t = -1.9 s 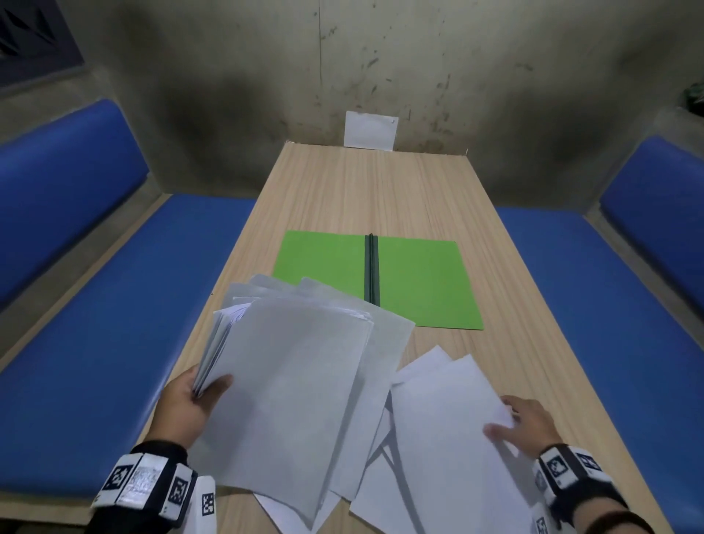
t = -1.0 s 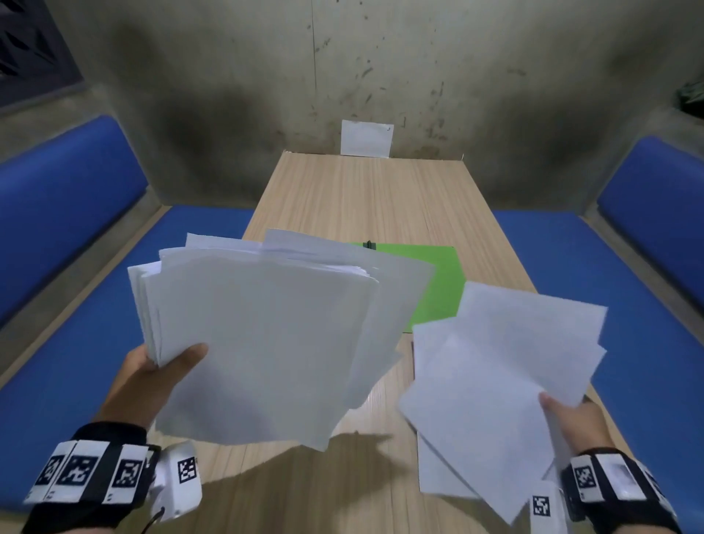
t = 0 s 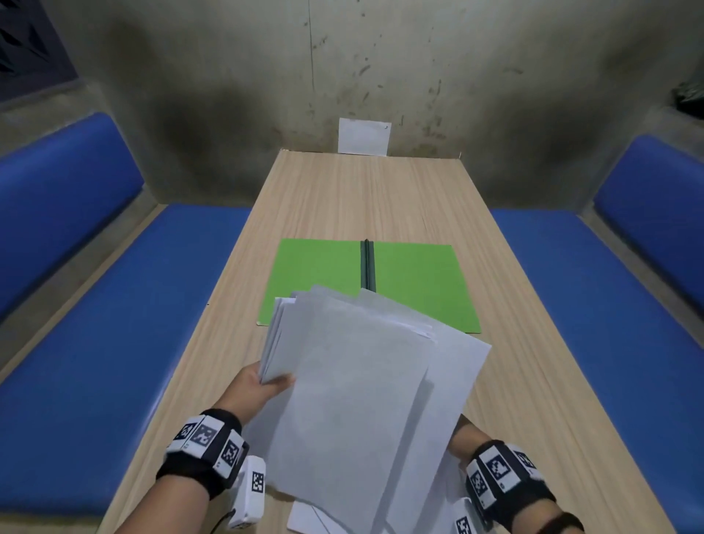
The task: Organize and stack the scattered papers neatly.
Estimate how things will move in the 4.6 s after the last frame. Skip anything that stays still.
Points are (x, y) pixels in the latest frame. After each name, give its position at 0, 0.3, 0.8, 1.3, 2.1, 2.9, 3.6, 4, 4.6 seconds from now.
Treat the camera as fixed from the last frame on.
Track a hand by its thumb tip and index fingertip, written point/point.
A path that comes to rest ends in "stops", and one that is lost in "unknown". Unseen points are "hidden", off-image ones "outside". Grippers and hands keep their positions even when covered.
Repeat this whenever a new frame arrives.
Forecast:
stack of white papers: (352, 407) (341, 404) (317, 435) (328, 432) (353, 425) (364, 370) (362, 332) (366, 369) (366, 374)
bunch of loose white sheets: (472, 380) (490, 354) (521, 310) (369, 404) hidden hidden hidden hidden hidden
left hand: (293, 375)/(292, 369) (275, 382)/(268, 379) (265, 422)/(257, 420) (264, 379)/(263, 384) (320, 428)/(297, 412) (309, 412)/(305, 372) (307, 364)/(287, 332) (312, 377)/(310, 355) (302, 362)/(306, 321)
right hand: (398, 436)/(420, 412) (435, 406)/(434, 407) (550, 337)/(548, 339) (404, 414)/(411, 407) (388, 421)/(408, 407) (407, 407)/(408, 367) (414, 357)/(423, 338) (412, 370)/(422, 338) (430, 346)/(439, 304)

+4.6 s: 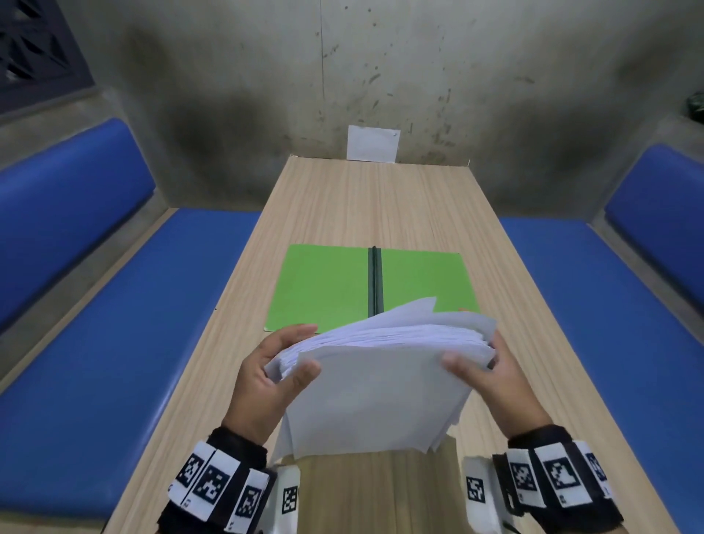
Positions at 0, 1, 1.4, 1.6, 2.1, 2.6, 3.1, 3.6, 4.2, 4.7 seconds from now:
stack of white papers: (376, 385) (375, 404) (378, 374) (376, 382) (373, 370) (369, 396) (378, 335) (378, 375) (378, 384) (376, 385)
left hand: (314, 373)/(317, 331) (326, 385)/(324, 373) (325, 384)/(316, 342) (330, 385)/(323, 347) (320, 344)/(298, 267) (311, 360)/(312, 369) (315, 364)/(310, 373) (327, 393)/(286, 341) (296, 325)/(295, 333) (303, 327)/(293, 322)
right hand: (441, 358)/(449, 315) (418, 404)/(419, 364) (433, 368)/(436, 349) (427, 377)/(431, 349) (422, 355)/(432, 365) (458, 363)/(513, 313) (428, 372)/(435, 389) (435, 387)/(450, 360) (471, 347)/(461, 380) (462, 376)/(459, 364)

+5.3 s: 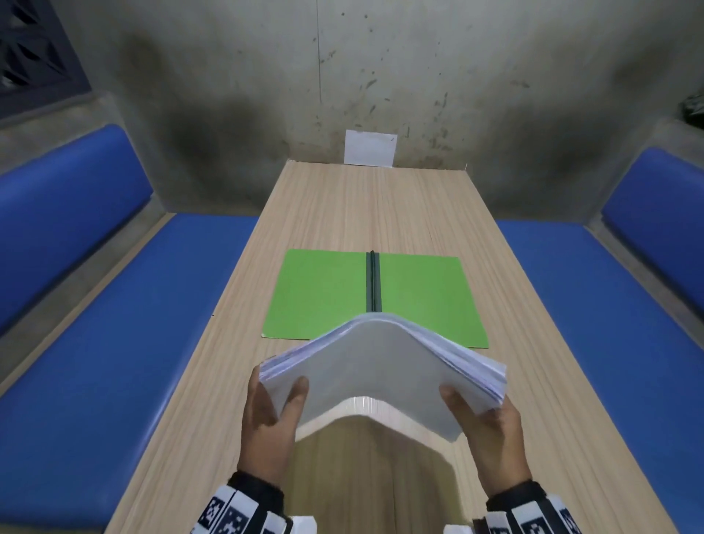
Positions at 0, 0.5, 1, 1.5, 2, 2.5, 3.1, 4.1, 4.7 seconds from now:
stack of white papers: (376, 363) (377, 392) (376, 391) (375, 386) (382, 375) (375, 390) (396, 408) (385, 405) (387, 411)
left hand: (309, 374)/(287, 351) (301, 360)/(298, 355) (297, 360)/(292, 358) (337, 380)/(301, 355) (306, 369)/(299, 358) (299, 396)/(286, 382) (347, 386)/(353, 370) (330, 396)/(312, 364) (317, 349)/(316, 362)
right hand: (442, 389)/(449, 370) (468, 359)/(467, 359) (483, 360)/(466, 383) (450, 401)/(457, 379) (455, 373)/(458, 361) (444, 386)/(443, 372) (446, 379)/(459, 371) (443, 393)/(443, 376) (451, 355)/(463, 351)

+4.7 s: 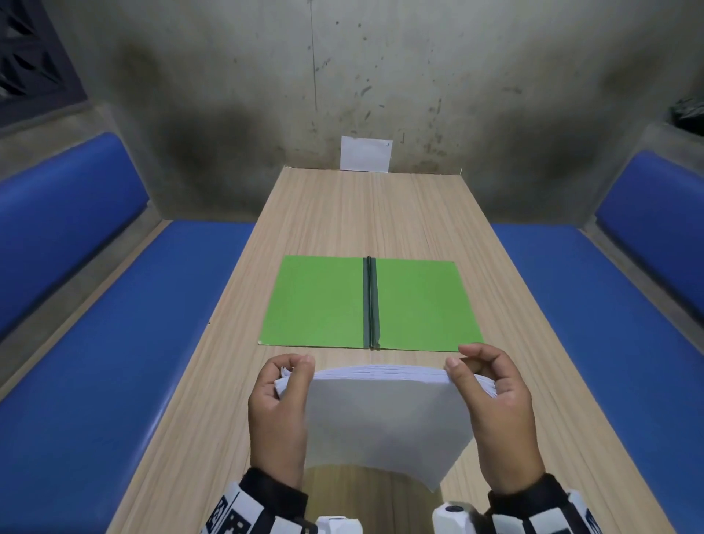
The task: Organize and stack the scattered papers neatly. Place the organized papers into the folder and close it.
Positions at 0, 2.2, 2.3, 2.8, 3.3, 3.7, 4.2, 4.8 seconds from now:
stack of white papers: (383, 418) hidden (428, 407) (420, 427) (423, 430) (425, 434) (424, 435) hidden
green folder: (371, 302) hidden (349, 432) (349, 435) (351, 435) (354, 437) (355, 433) (430, 435)

